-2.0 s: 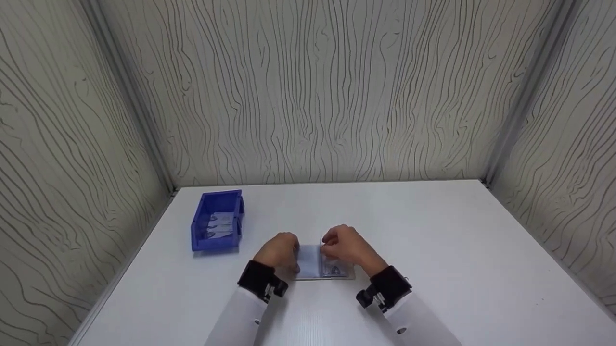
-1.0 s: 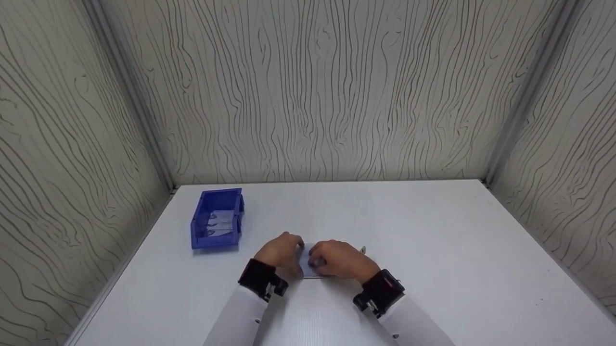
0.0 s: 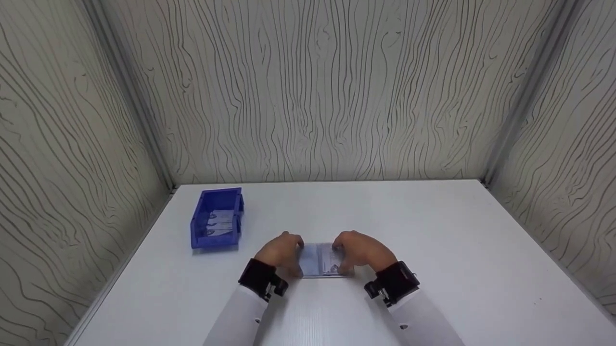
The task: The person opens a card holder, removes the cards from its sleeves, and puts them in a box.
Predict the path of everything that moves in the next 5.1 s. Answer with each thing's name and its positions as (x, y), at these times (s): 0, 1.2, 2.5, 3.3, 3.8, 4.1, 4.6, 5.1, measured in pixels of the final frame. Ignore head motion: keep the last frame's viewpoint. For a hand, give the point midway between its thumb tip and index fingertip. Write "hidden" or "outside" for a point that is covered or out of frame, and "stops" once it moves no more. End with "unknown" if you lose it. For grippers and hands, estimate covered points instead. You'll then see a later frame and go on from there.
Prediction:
left hand: (309, 271) (330, 260) (329, 260) (327, 258) stops

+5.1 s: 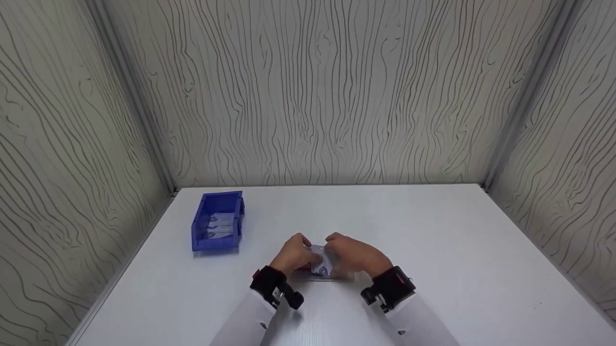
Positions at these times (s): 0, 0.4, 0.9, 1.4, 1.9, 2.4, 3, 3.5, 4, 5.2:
pale lavender printed card: (322, 261) (321, 261) (308, 257) (294, 235) (223, 205) (223, 221) (223, 220) (223, 225) hidden (221, 225)
left hand: (323, 262) (326, 264) (313, 257) (299, 240) (225, 211) (224, 229) (231, 236) (223, 224) (233, 207) (322, 278)

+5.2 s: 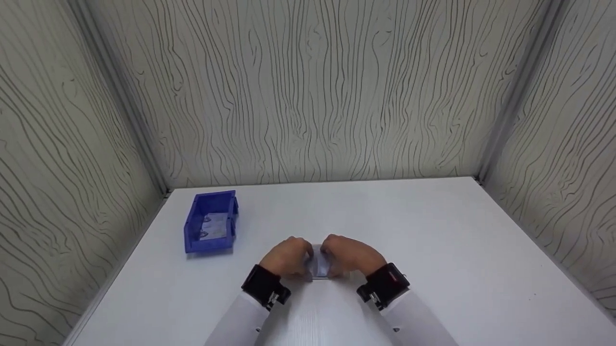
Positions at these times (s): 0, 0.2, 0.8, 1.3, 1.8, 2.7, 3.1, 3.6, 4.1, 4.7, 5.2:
left hand: (317, 276) (313, 274) (312, 276) (312, 276) (313, 276) (297, 268) (295, 265) (295, 261) (324, 256) (323, 262) (323, 263)
right hand: (336, 275) (335, 276) (337, 274) (336, 273) (334, 265) (321, 258) (315, 277) (329, 262) (342, 267) stops

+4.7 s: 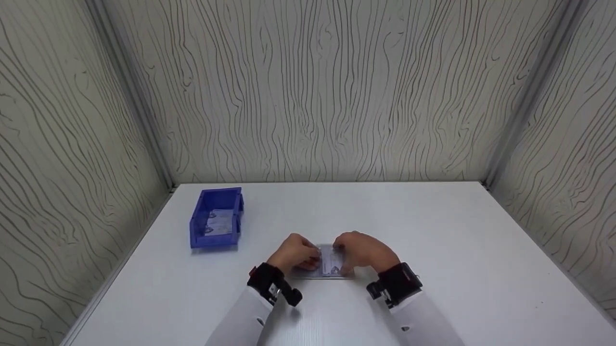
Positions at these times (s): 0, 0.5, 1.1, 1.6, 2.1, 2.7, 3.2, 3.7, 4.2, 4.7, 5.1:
pale lavender printed card: (333, 261) (332, 261) (332, 261) (330, 259) (330, 259) (330, 259) (330, 259) (329, 260) (326, 260) (322, 258) (317, 256)

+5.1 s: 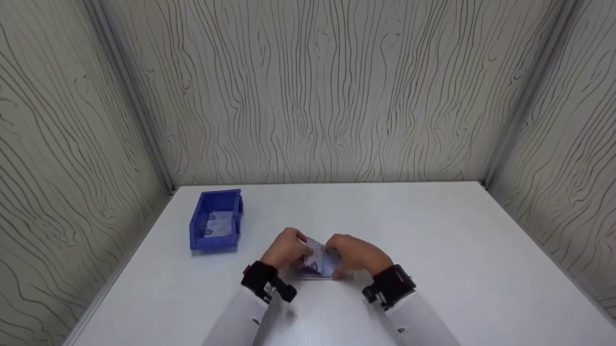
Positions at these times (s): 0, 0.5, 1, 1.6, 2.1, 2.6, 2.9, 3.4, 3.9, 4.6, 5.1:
pale lavender printed card: (316, 257) (296, 243) (243, 227) (210, 208) (219, 204) (219, 211) (219, 216) (219, 224) stops
left hand: (317, 256) (301, 243) (249, 229) (214, 213) (225, 209) (231, 221) (229, 209) (300, 250) (314, 266) (313, 266) (306, 268)
right hand: (337, 274) (341, 275) (341, 275) (339, 274) (339, 275) (339, 274) (340, 274) (339, 275) (338, 273) (338, 261) (329, 254)

